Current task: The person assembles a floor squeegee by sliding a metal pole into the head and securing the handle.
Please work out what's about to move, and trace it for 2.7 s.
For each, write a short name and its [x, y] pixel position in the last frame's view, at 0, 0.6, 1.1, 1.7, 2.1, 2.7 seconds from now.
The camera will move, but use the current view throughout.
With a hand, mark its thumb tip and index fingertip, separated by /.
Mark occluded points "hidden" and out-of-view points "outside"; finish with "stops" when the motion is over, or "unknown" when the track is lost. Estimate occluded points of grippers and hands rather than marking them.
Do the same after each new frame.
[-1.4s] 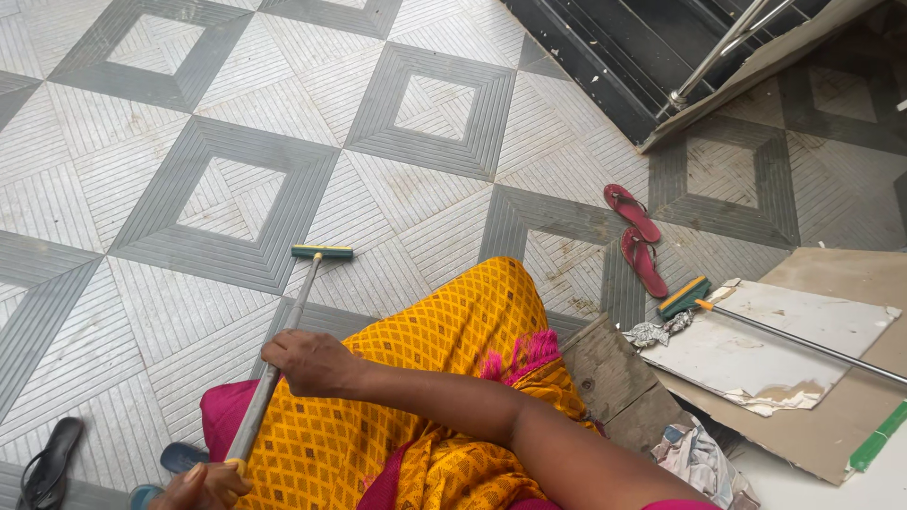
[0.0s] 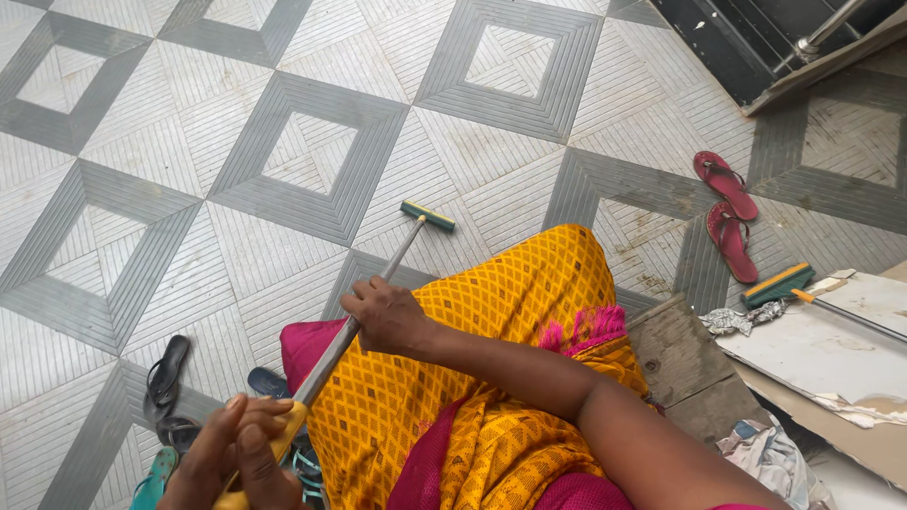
green and yellow floor squeegee with metal pole: [383, 280] [537, 172] [455, 220] [491, 200] [487, 208] [444, 220]
left hand: [256, 426]/[242, 390] [470, 237]/[472, 227] [313, 332]/[311, 322] [388, 190]/[399, 194] [401, 211]/[413, 212] [468, 282]/[471, 286]
right hand: [355, 320]/[358, 311] [502, 192]/[510, 182] [405, 254]/[407, 244] [486, 196]/[489, 191] [473, 211]/[485, 196] [429, 235]/[432, 208]

